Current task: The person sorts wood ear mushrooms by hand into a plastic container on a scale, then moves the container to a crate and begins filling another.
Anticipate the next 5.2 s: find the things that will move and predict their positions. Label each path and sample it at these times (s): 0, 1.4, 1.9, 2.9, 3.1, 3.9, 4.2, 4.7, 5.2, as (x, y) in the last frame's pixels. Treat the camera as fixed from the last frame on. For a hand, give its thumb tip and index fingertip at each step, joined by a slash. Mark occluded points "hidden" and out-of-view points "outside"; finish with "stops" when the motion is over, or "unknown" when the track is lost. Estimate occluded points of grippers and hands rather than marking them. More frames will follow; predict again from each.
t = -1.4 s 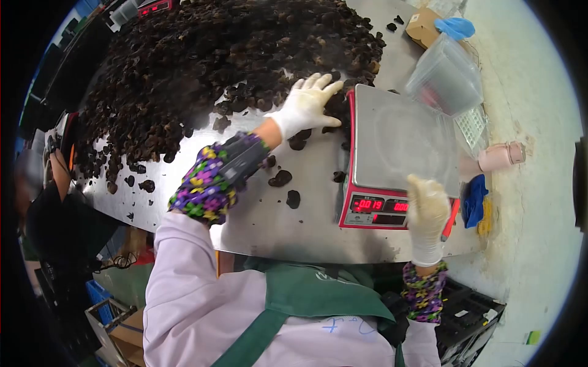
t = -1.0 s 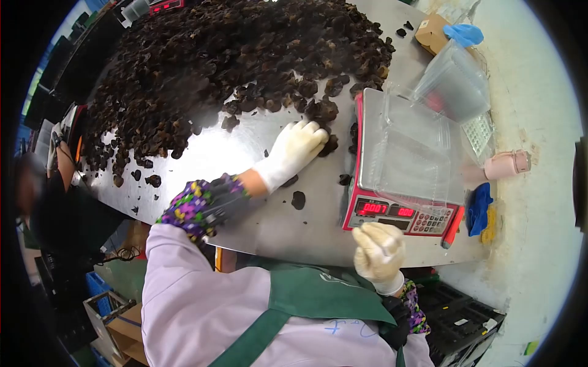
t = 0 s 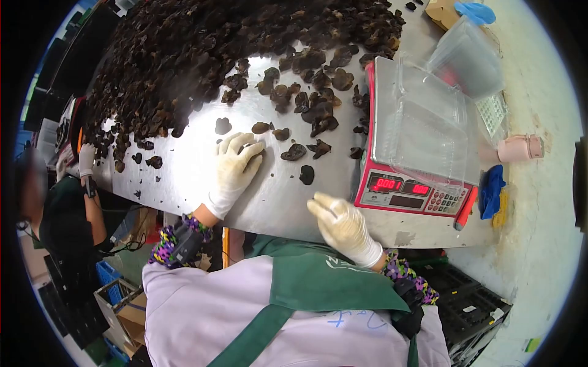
handful of wood ear mushrooms: (319, 149) (322, 171) (414, 163) hidden hidden hidden hidden hidden hidden
handful of wood ear mushrooms: (246, 154) (253, 160) (244, 162) (416, 142) stops
handful of wood ear mushrooms: hidden hidden hidden (296, 153) (297, 154) (309, 179) (324, 117) (330, 127) (337, 121)
left hand: (257, 160)/(260, 144) (264, 175)/(240, 132) (254, 158)/(253, 152) (295, 152)/(298, 135) (292, 165)/(297, 152) (314, 183)/(317, 169) (333, 134)/(333, 108) (331, 135)/(332, 124) (342, 131)/(340, 118)
right hand: (318, 222)/(309, 208) (333, 168)/(331, 169) (422, 175)/(429, 170) (379, 225)/(378, 223) (355, 228)/(355, 225) stops

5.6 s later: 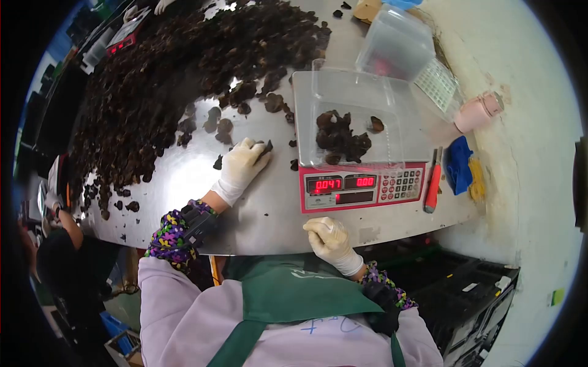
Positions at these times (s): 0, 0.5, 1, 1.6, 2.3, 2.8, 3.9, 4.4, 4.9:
handful of wood ear mushrooms: (263, 148) (379, 137) (364, 139) hidden hidden hidden hidden hidden hidden
handful of wood ear mushrooms: hidden hidden hidden (282, 83) (289, 112) (260, 105) hidden hidden hidden
left hand: (269, 154)/(264, 147) (382, 151)/(379, 131) (259, 88)/(251, 76) (289, 91)/(282, 73) (293, 123)/(293, 118) (268, 90)/(268, 95) (291, 172)/(288, 131) (275, 160)/(273, 159) (311, 109)/(310, 101)
right hand: (312, 229)/(309, 226) (312, 230)/(309, 228) (311, 229)/(307, 226) (311, 228)/(306, 224) (311, 229)/(306, 224) (311, 229)/(308, 226) (312, 228)/(312, 226) (354, 198)/(355, 191) (371, 151)/(371, 145)

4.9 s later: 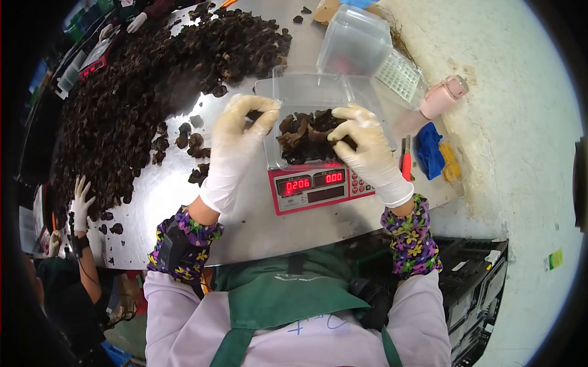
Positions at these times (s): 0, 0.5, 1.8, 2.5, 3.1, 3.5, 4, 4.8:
dark wood ear mushroom piece: (347, 140) (380, 122) hidden hidden hidden hidden hidden hidden
brown wood ear mushroom piece: hidden hidden (234, 146) (234, 146) (234, 146) (234, 146) (234, 146) (219, 173)
handful of wood ear mushrooms: hidden hidden hidden hidden hidden hidden (188, 143) (171, 147)
left hand: (271, 113)/(269, 106) (334, 121)/(336, 109) (134, 277)/(123, 272) (292, 133)/(292, 120) (133, 267)/(128, 262) (192, 185)/(198, 165) (182, 146)/(185, 135) (177, 145)/(173, 145)
right hand: (335, 147)/(333, 141) (390, 118)/(384, 115) (264, 232)/(258, 227) (285, 232)/(281, 228) (283, 231)/(278, 227) (283, 229)/(277, 226) (239, 220)/(228, 211) (217, 173)/(211, 167)

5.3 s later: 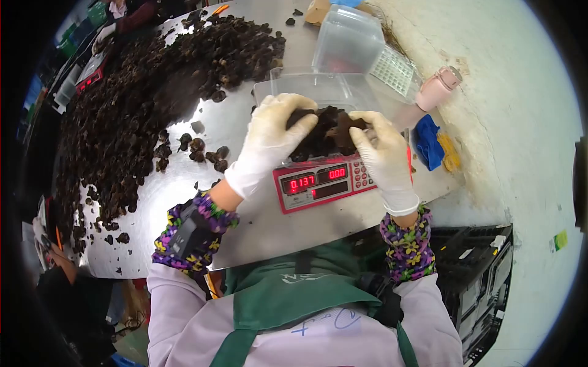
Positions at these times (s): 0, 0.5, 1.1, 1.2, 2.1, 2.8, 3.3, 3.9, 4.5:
brown wood ear mushroom piece: (349, 130) (328, 131) (328, 131) (328, 131) (328, 131) hidden hidden hidden hidden
handful of wood ear mushrooms: hidden hidden (223, 164) (218, 169) (215, 177) (318, 127) hidden hidden hidden
left hand: (308, 120)/(308, 107) (200, 152)/(198, 146) (223, 161)/(222, 157) (217, 163)/(216, 162) (211, 175)/(213, 164) (316, 125)/(326, 103) (242, 141)/(249, 126) (263, 163)/(258, 145) (272, 152)/(268, 135)
right hand: (351, 131)/(355, 113) (387, 149)/(385, 140) (378, 160)/(373, 151) (380, 161)/(375, 152) (383, 163)/(378, 154) (391, 166)/(389, 158) (392, 160)/(390, 150) (383, 151)/(381, 140) (385, 103)/(369, 101)

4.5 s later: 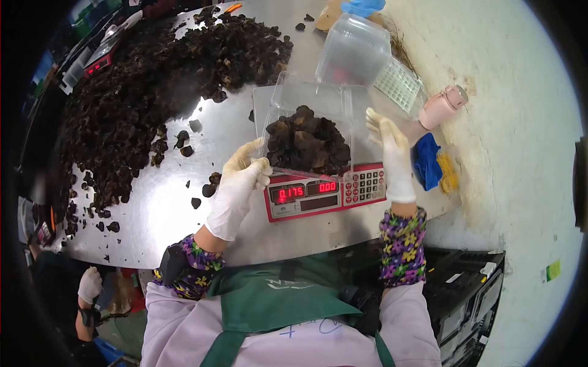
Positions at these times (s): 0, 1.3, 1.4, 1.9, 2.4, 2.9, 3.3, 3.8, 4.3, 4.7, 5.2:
clear plastic clamshell container: (308, 130) (399, 214) (431, 240) (483, 312) hidden hidden hidden hidden hidden hidden hidden
clear plastic clamshell container: hidden hidden hidden hidden hidden (357, 51) (346, 73) (322, 122) stops
small bunch of wood ear mushrooms: hidden hidden hidden hidden (214, 184) (214, 184) (217, 182) (280, 131) (302, 141) stops
handful of wood ear mushrooms: hidden hidden hidden hidden hidden hidden hidden hidden hidden (191, 99) (165, 167)
left hand: (263, 160)/(261, 142) (329, 254)/(333, 227) (352, 282)/(368, 258) (204, 196)/(208, 184) (184, 237)/(178, 233) (179, 234)/(175, 228) (217, 188)/(220, 175) (283, 153)/(282, 142) (199, 123)/(199, 118) (195, 103)/(192, 98) (173, 162)/(172, 157)
right hand: (383, 119)/(368, 116) (432, 263)/(457, 222) (464, 284)/(486, 249) (506, 309)/(507, 318) (404, 52)/(399, 45) (378, 46)/(383, 48) (467, 116)/(463, 106) (315, 169)/(322, 169) (321, 173)/(324, 156) (323, 165)/(321, 154) (248, 207)/(237, 195)

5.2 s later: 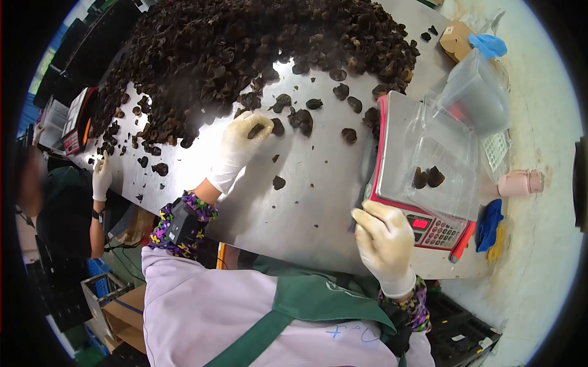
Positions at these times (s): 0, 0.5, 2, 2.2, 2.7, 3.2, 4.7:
handful of wood ear mushrooms: (256, 130) (272, 142) hidden hidden hidden hidden hidden
handful of wood ear mushrooms: hidden hidden hidden (366, 115) (370, 129) (400, 128) hidden
left hand: (269, 129)/(269, 123) (280, 141)/(278, 135) (367, 87)/(364, 72) (366, 123)/(368, 104) (369, 134)/(367, 127) (409, 132)/(412, 122) (274, 203)/(279, 172)
right hand: (357, 227)/(357, 213) (299, 125)/(299, 101) (473, 211)/(476, 198) (475, 210)/(477, 197) (472, 216)/(473, 202) (468, 227)/(470, 215) (315, 223)/(308, 213)

